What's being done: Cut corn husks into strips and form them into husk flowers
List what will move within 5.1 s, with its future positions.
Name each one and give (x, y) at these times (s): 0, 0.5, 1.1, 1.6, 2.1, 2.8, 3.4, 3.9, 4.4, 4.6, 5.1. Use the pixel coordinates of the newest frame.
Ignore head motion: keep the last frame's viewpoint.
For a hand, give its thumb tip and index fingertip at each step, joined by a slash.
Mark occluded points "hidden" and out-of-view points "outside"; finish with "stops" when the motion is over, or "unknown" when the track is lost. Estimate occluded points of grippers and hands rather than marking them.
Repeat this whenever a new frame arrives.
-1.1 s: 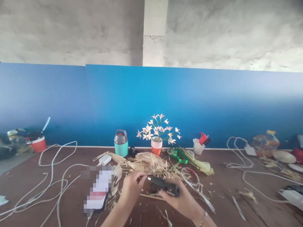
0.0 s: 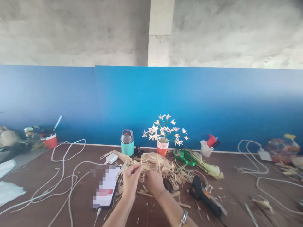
black hot glue gun: (203, 195) (203, 195) (203, 195) (203, 195) (203, 195) (203, 195) (203, 195) (203, 195) (200, 192) (200, 191) (166, 175)
left hand: (143, 166)/(142, 167) (143, 165)/(142, 167) (145, 167)/(143, 168) (147, 168)/(146, 174) (148, 168)/(146, 173) (148, 168)/(147, 172) (148, 168)/(147, 172) (147, 166)/(146, 168) (148, 168)/(148, 171) stops
right hand: (146, 178)/(143, 181) (148, 182)/(145, 181) (149, 165)/(148, 165) (146, 161)/(148, 163) (146, 161)/(147, 163) (147, 162)/(147, 163) (147, 162)/(146, 163) (177, 162)/(174, 162) (215, 208)/(204, 191) (214, 203)/(205, 188) (161, 177)/(161, 180)

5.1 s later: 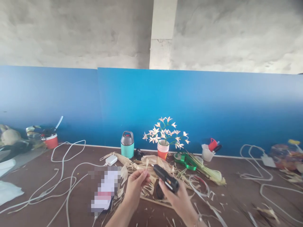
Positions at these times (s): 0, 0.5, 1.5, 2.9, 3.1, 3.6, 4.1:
black hot glue gun: (166, 178) (162, 183) (162, 184) (201, 199) (206, 203) stops
small corn husk flower: (147, 165) (149, 167) (149, 167) (137, 160) (137, 159) (132, 157) (135, 158)
left hand: (148, 171)/(149, 174) (151, 173)/(150, 174) (151, 174)/(150, 174) (141, 168)/(140, 166) (140, 167)/(139, 165) (136, 165)/(135, 162) (138, 166)/(137, 165)
right hand: (161, 181)/(162, 184) (157, 186)/(156, 186) (158, 188)/(157, 189) (214, 214)/(208, 200) (188, 199)/(185, 201) (142, 183)/(138, 184) (142, 184)/(139, 184)

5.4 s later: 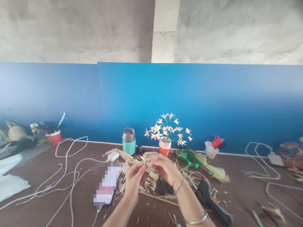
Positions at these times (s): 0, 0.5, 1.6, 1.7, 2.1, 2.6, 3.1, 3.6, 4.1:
left hand: (146, 166)/(145, 166) (145, 165)/(143, 166) (145, 166)/(144, 167) (145, 166)/(144, 168) (147, 166)/(147, 171) stops
right hand: (151, 161)/(151, 160) (148, 165)/(148, 163) (151, 170)/(148, 165) (148, 169)/(148, 169) (151, 162)/(150, 163) stops

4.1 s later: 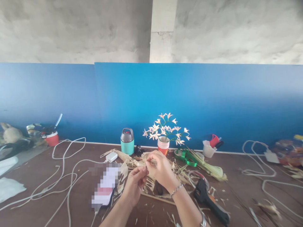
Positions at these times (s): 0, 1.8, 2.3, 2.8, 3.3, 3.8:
black hot glue gun: (207, 200) (207, 200) (206, 189) (186, 175) (158, 179) (158, 179)
right hand: (148, 161)/(148, 164) (214, 200)/(207, 193) (214, 197)/(212, 193) (180, 175)/(179, 173) (156, 179)/(157, 186) (156, 180)/(156, 186)

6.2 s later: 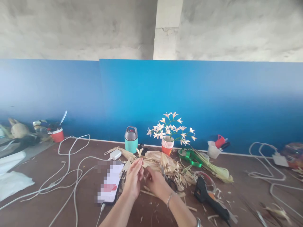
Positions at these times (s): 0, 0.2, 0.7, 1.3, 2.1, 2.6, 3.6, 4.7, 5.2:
small corn husk flower: (140, 153) (140, 153) (145, 156) (149, 160) (151, 163) stops
small corn husk petal: hidden (147, 164) (151, 159) (153, 159) (154, 161) stops
left hand: (142, 161)/(143, 159) (143, 161)/(143, 160) (147, 164)/(147, 163) (150, 165)/(150, 169) (152, 168)/(151, 174) (153, 168)/(151, 175) stops
right hand: (150, 180)/(143, 177) (152, 169)/(148, 167) (154, 160)/(153, 159) (155, 159)/(153, 159) (159, 161)/(152, 159) stops

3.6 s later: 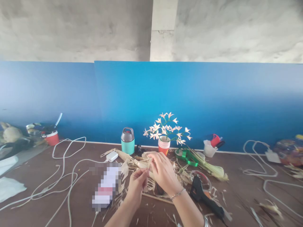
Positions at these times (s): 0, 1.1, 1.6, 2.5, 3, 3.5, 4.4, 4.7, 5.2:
small corn husk flower: (148, 165) (148, 165) (148, 165) (148, 165) (134, 153) (136, 154) (145, 162) stops
left hand: (149, 169)/(149, 175) (149, 170)/(148, 177) (150, 169)/(149, 176) (150, 170)/(149, 176) (138, 161)/(137, 162) (138, 162)/(139, 161) (148, 168)/(147, 170) stops
right hand: (153, 161)/(148, 158) (153, 161)/(148, 158) (153, 161)/(147, 158) (154, 161)/(148, 158) (149, 180)/(144, 183) (145, 185)/(141, 189) (153, 161)/(150, 163) stops

